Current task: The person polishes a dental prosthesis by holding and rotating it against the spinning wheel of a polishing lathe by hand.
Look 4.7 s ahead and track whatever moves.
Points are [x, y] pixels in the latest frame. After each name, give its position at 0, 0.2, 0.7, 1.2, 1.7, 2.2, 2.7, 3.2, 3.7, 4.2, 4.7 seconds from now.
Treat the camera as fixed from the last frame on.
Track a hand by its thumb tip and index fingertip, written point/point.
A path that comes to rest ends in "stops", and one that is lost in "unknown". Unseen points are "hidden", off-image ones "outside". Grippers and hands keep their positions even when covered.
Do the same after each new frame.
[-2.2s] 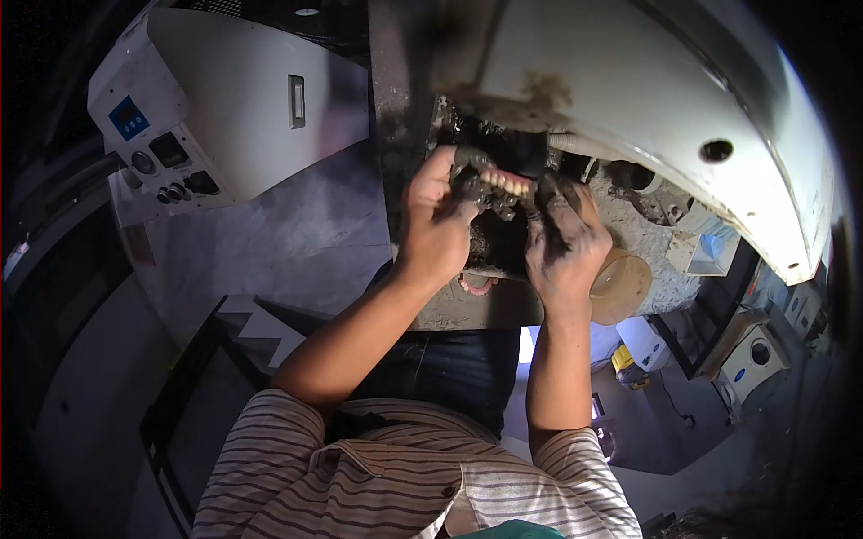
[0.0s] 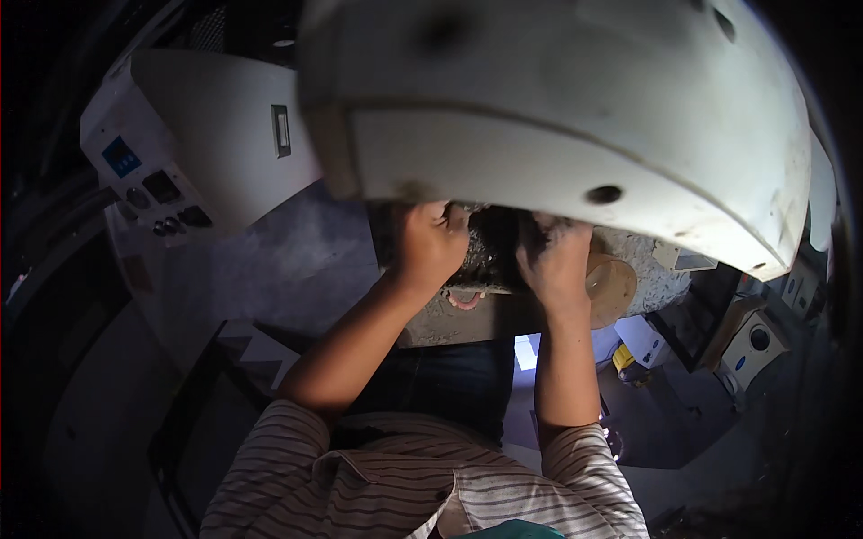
pink denture with white teeth: hidden hidden hidden [501, 185] [478, 189] [494, 222] [486, 190] [488, 191] [480, 188] [476, 185] [472, 181]
right hand: [530, 224]/[530, 203] [525, 222]/[524, 199] [527, 226]/[525, 201] [531, 212]/[531, 199] [528, 228]/[526, 199] [536, 237]/[533, 210] [534, 218]/[525, 196] [535, 220]/[529, 199] [522, 216]/[520, 190] [516, 218]/[516, 196] [510, 221]/[509, 200]

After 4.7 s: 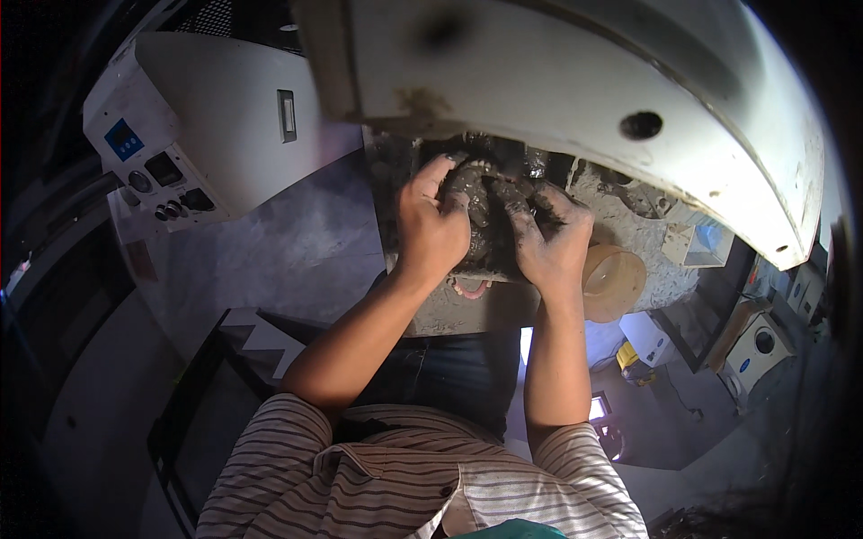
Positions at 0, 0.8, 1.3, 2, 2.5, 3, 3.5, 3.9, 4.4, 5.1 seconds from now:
pink denture with white teeth: [481, 168] [489, 176] [485, 173] [486, 176] [485, 179] [477, 207] [490, 182] [484, 177] [484, 190] [490, 212]
left hand: [454, 190]/[462, 171] [471, 198]/[478, 169] [475, 198]/[482, 176] [466, 199]/[475, 168] [475, 205]/[481, 179] [443, 223]/[450, 195] [457, 211]/[463, 172] [463, 201]/[475, 177] [460, 212]/[469, 181] [458, 222]/[461, 200]
right hand: [520, 210]/[519, 188] [531, 209]/[524, 182] [527, 205]/[529, 185] [530, 208]/[527, 185] [529, 213]/[531, 187] [481, 286]/[477, 244] [527, 220]/[522, 185] [526, 207]/[521, 181] [527, 216]/[517, 189] [503, 265]/[512, 228]

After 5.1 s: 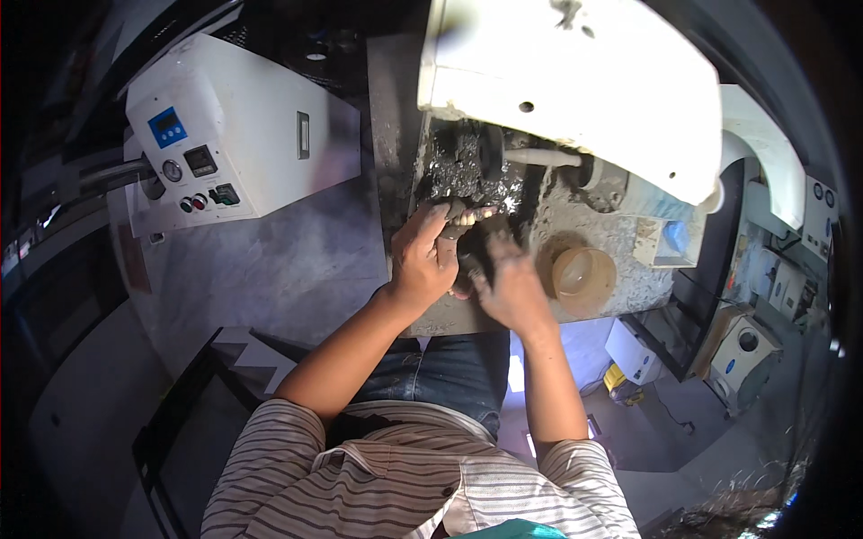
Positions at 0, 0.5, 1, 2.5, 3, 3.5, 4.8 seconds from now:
pink denture with white teeth: [473, 216] [481, 181] [462, 194] [473, 176] stops
left hand: [448, 225]/[450, 206] [456, 189]/[458, 164] [439, 192]/[442, 172] [448, 170]/[453, 162] [437, 184]/[450, 166] [448, 176]/[451, 162] [453, 156]/[452, 158]
right hand: [486, 265]/[493, 233] [508, 193]/[505, 179] [496, 199]/[498, 185] [481, 181]/[476, 169] [472, 192]/[476, 176] [500, 190]/[496, 178] [504, 179]/[499, 177]

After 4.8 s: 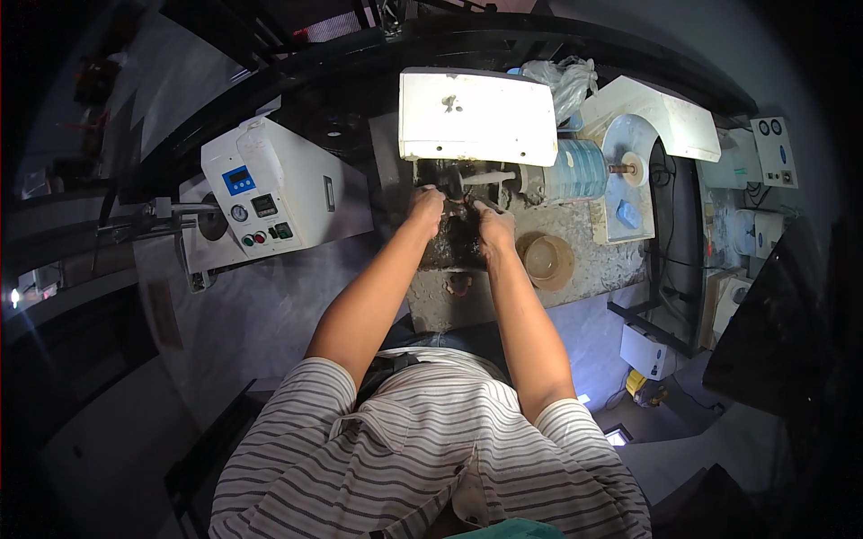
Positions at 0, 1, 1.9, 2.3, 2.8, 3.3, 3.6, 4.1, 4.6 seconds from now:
pink denture with white teeth: [457, 206] [452, 208] [550, 234] [579, 254] [586, 259] stops
pink denture with white teeth: [457, 286] [457, 286] [457, 286] [457, 286] [459, 294] [419, 252] [431, 234] [440, 218] [451, 212]
left hand: [439, 194]/[439, 195] [438, 205]/[430, 197] [451, 251]/[447, 233] [448, 290]/[441, 282] [460, 293]/[439, 272] [397, 251]/[397, 241] [408, 233]/[406, 216] [427, 224]/[426, 218] [439, 218]/[437, 201]
right hand: [475, 203]/[473, 203] [466, 211]/[459, 205] [564, 241]/[565, 235] [591, 255]/[598, 256] [525, 251]/[526, 229] [436, 254]/[435, 218] [461, 246]/[462, 236] [471, 225]/[471, 217] [467, 227]/[471, 215]

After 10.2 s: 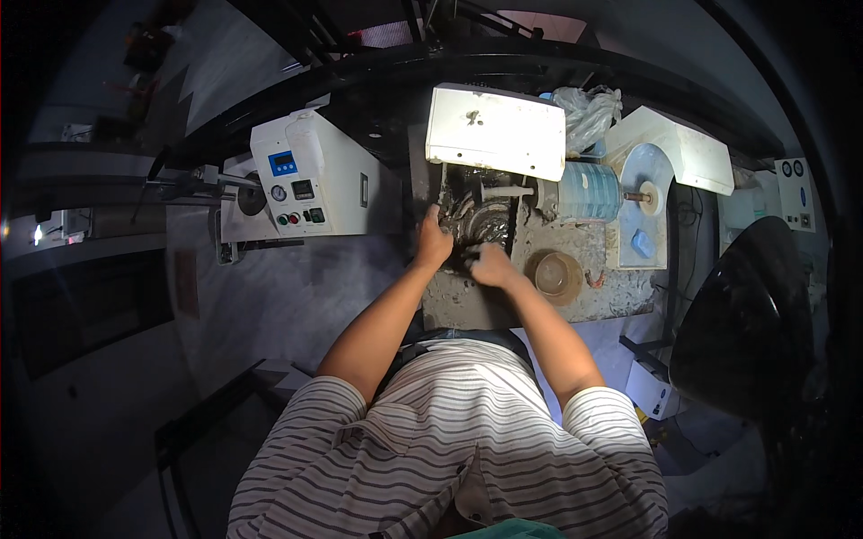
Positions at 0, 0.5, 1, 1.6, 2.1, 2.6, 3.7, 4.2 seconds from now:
pink denture with white teeth: [453, 218] [464, 212] [482, 207] [481, 209] [478, 209] [483, 211] [472, 212] [480, 215]
left hand: [442, 228]/[442, 207] [455, 231]/[455, 210] [463, 200]/[462, 192] [461, 198]/[462, 199] [459, 200]/[461, 191] [459, 193]/[457, 180] [454, 197]/[451, 185] [462, 200]/[458, 183]
right hand: [472, 260]/[473, 254] [500, 220]/[499, 210] [499, 203]/[498, 202] [499, 200]/[494, 202] [501, 207]/[497, 206] [498, 201]/[499, 205] [493, 201]/[493, 204] [495, 211]/[494, 210]

